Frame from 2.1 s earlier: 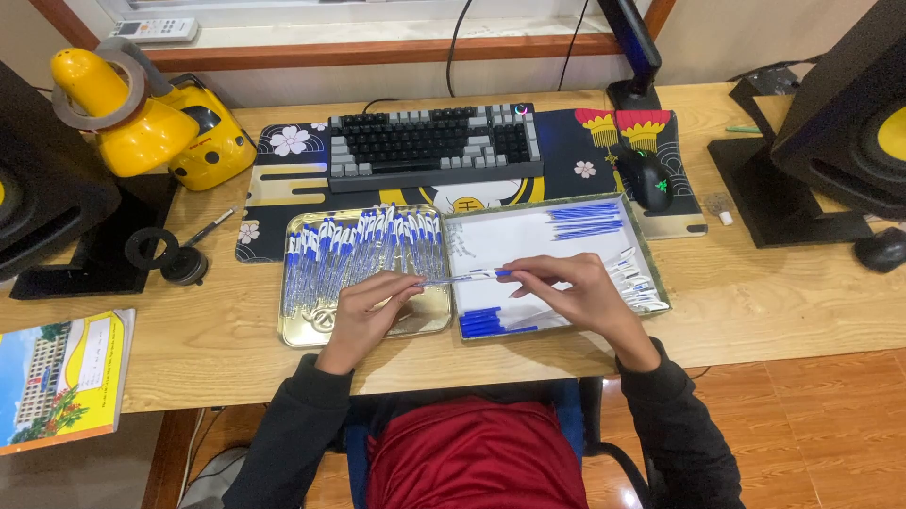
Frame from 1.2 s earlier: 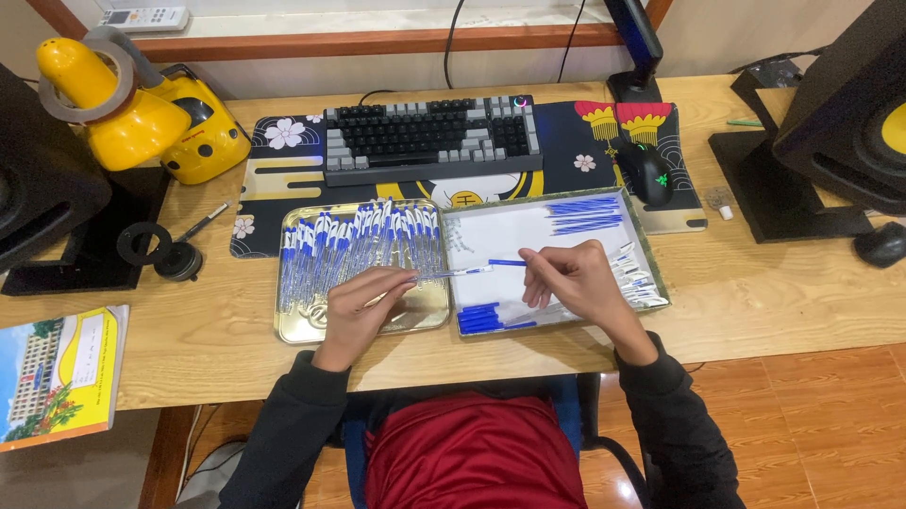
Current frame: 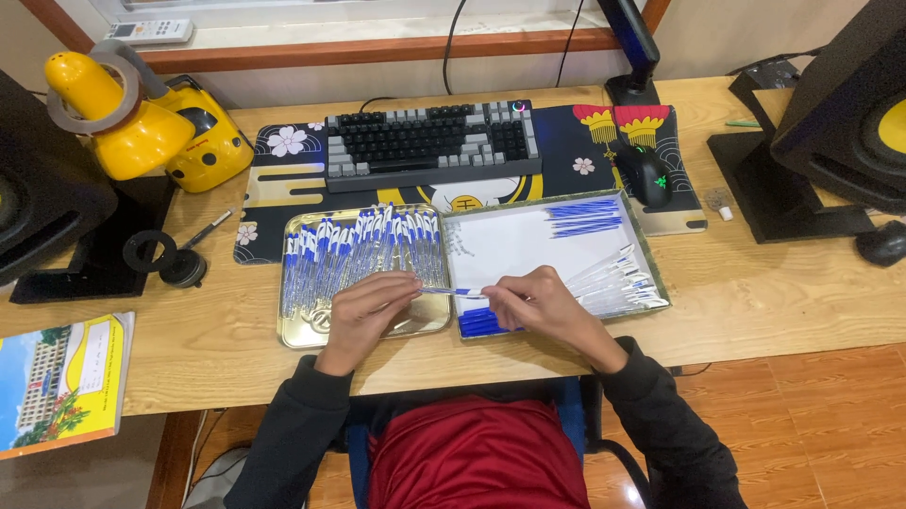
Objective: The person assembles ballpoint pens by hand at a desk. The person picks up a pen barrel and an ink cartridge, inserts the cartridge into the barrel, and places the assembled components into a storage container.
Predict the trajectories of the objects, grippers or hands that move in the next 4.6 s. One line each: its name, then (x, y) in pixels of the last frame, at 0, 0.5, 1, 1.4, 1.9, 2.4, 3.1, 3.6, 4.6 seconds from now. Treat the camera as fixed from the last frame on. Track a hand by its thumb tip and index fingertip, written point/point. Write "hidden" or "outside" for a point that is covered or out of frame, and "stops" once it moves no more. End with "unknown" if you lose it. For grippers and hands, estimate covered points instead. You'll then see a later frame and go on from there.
clear pen barrel with white clip: (442, 291) (444, 298) (457, 293) (384, 244) (391, 245) hidden hidden hidden hidden
left hand: (414, 295)/(422, 291) (419, 300)/(427, 294) (425, 304)/(435, 293) (383, 271)/(375, 249) (391, 273)/(391, 254) (384, 274)/(393, 252) (390, 223)/(391, 204) (434, 233)/(442, 227) (491, 287)/(498, 285)
right hand: (484, 290)/(489, 314) (485, 305)/(457, 300) (478, 302)/(462, 282) (537, 244)/(523, 220) (569, 222)/(556, 209) (624, 199)/(613, 188) (613, 210)/(602, 203) (587, 251)/(581, 238) (581, 289)/(576, 281)

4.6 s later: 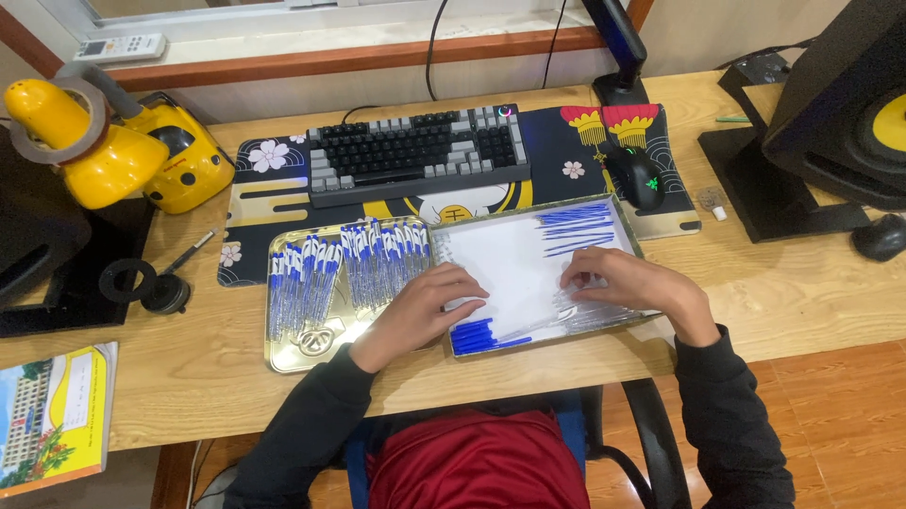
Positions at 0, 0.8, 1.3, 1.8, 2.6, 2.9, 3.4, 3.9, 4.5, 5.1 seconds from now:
clear pen barrel with white clip: (597, 287) (550, 276) (560, 280) (526, 293) (456, 232) (457, 232) (456, 230) (454, 230) (461, 236) (457, 263)
left hand: (479, 306)/(487, 303) (417, 231)/(412, 196) (405, 209)/(394, 179) (471, 304)/(485, 298) (404, 249)/(412, 241) (403, 248)/(411, 240) (405, 248)/(412, 239) (405, 247)/(413, 239) (414, 252)/(419, 242) (429, 268)/(440, 259)
right hand: (572, 302)/(567, 292) (530, 280)/(529, 281) (536, 282)/(534, 286) (496, 297)/(491, 292) (478, 286)/(470, 277) (467, 295)/(448, 273) (478, 284)/(472, 276) (485, 276)/(478, 263) (479, 263)/(470, 253) (475, 261)/(464, 253)

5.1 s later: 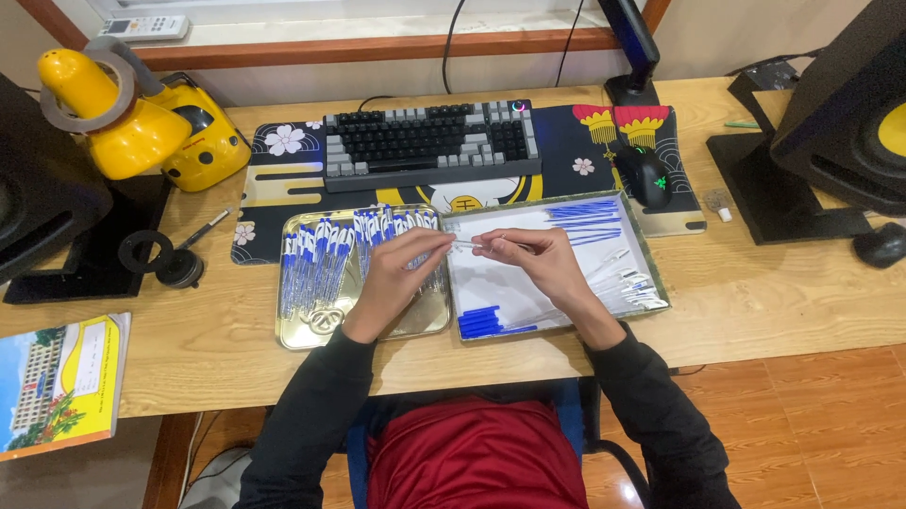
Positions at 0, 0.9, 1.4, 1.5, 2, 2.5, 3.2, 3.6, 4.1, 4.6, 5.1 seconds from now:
clear pen barrel with white clip: (473, 245) (484, 247) (471, 238) (470, 239) (485, 223) (511, 226) (516, 211) (515, 212) (500, 203) (495, 189) (517, 209)
left hand: (446, 248)/(457, 239) (476, 256)/(484, 249) (470, 242)/(467, 243) (466, 239)/(456, 245) (487, 228)/(479, 247) (480, 240)/(490, 225) (469, 227)/(479, 216) (469, 230)/(478, 216) (483, 241)/(495, 231) stops
right hand: (490, 243)/(480, 236) (482, 253)/(472, 237) (493, 244)/(486, 233) (490, 245)/(483, 234) (508, 232)/(501, 222) (553, 205)/(535, 195) (579, 196)/(557, 184) (570, 205)/(550, 189) (550, 218)/(536, 195) (585, 254)/(580, 242) (583, 237)/(585, 220)

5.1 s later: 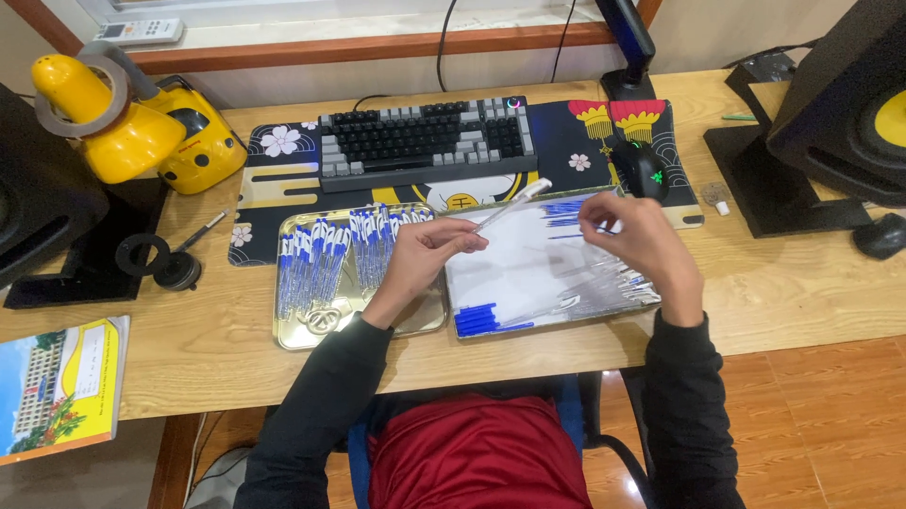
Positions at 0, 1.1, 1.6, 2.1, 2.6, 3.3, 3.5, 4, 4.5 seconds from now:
clear pen barrel with white clip: (508, 208) (531, 252) (509, 217) (509, 215) (506, 208) (517, 223) stops
blue pen plunger: hidden hidden hidden (482, 307) (502, 286) (595, 192) (584, 191) (587, 192) (586, 198)
left hand: (478, 241)/(481, 227) (488, 258)/(496, 246) (481, 244)/(490, 235) (481, 247)/(488, 237) (480, 243)/(486, 234) (484, 250)/(486, 237) stops
right hand: (575, 235)/(577, 218) (581, 253)/(576, 247) (593, 209)/(559, 226) (492, 311)/(490, 307) (512, 294)/(502, 283) (589, 196)/(589, 187) (583, 196)/(582, 189) stops

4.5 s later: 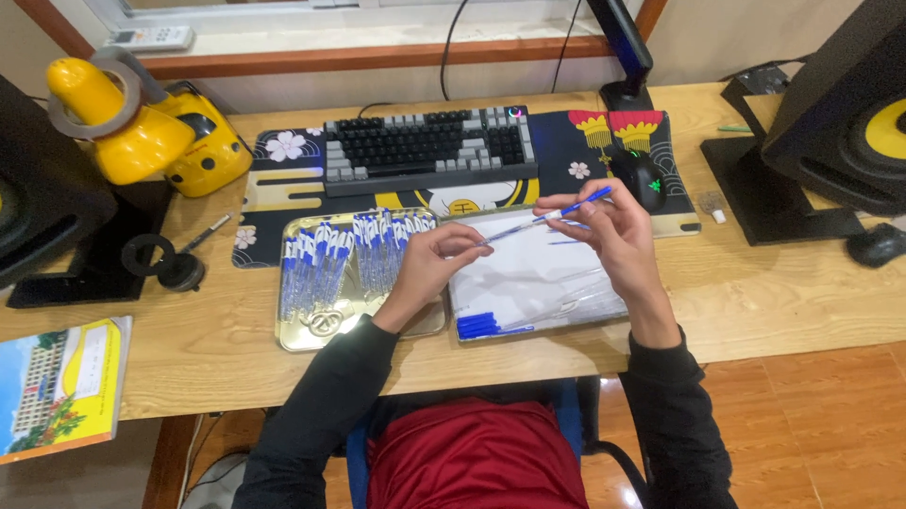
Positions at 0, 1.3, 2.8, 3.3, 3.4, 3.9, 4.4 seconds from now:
clear pen barrel with white clip: (518, 228) (511, 221) (513, 238) (528, 245) (527, 244) (392, 223) (401, 248)
blue pen plunger: (586, 201) (575, 200) (549, 227) (568, 227) (565, 225) (393, 187) hidden
left hand: (485, 252)/(486, 237) (477, 244)/(476, 230) (485, 259)/(487, 244) (493, 273)/(496, 260) (493, 273)/(496, 265) (397, 247)/(392, 256) (439, 273)/(410, 282)
right hand: (583, 201)/(579, 196) (566, 205)/(557, 203) (543, 227)/(525, 226) (522, 239)/(526, 237) (524, 235)/(524, 237) (559, 238)/(553, 230) (527, 274)/(519, 264)

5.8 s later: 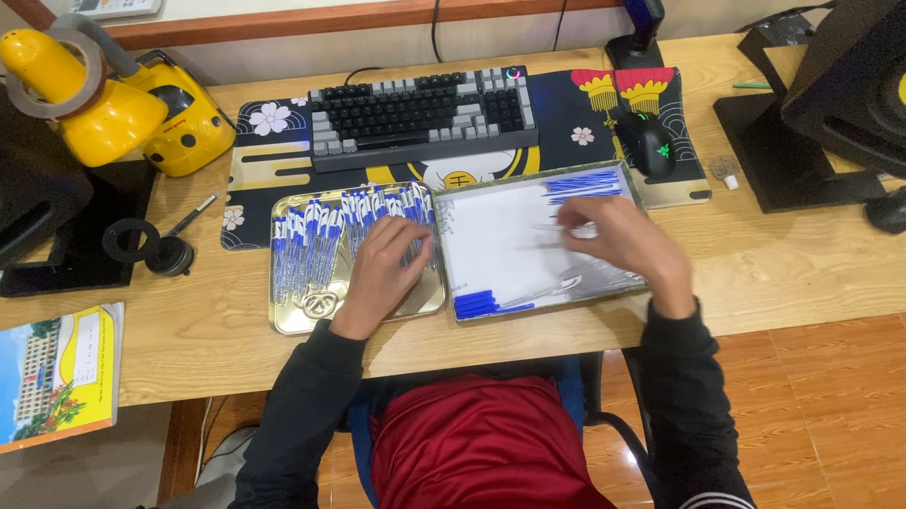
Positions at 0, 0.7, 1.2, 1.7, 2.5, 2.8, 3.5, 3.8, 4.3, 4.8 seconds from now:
clear pen barrel with white clip: (578, 233) (460, 226) (442, 208) (442, 209) (455, 218) (453, 227) (462, 233) stops
thin blue ink cartridge: hidden (585, 214) (585, 214) (585, 214) hidden hidden hidden (579, 213) (560, 206) (528, 224)
left hand: (429, 241)/(431, 239) (423, 246)/(432, 232) (409, 230)/(413, 217) (405, 228)/(411, 216) (411, 237)/(418, 224) (418, 245)/(428, 230) (425, 250)/(435, 239) stops
right hand: (562, 244)/(561, 228) (462, 238)/(462, 211) (457, 296)/(453, 290) (476, 257)/(464, 246) (499, 211)/(489, 203) (490, 221)/(482, 205) (526, 227)/(515, 213) (577, 224)/(572, 210) (547, 217)/(542, 203) (533, 228)/(520, 222)

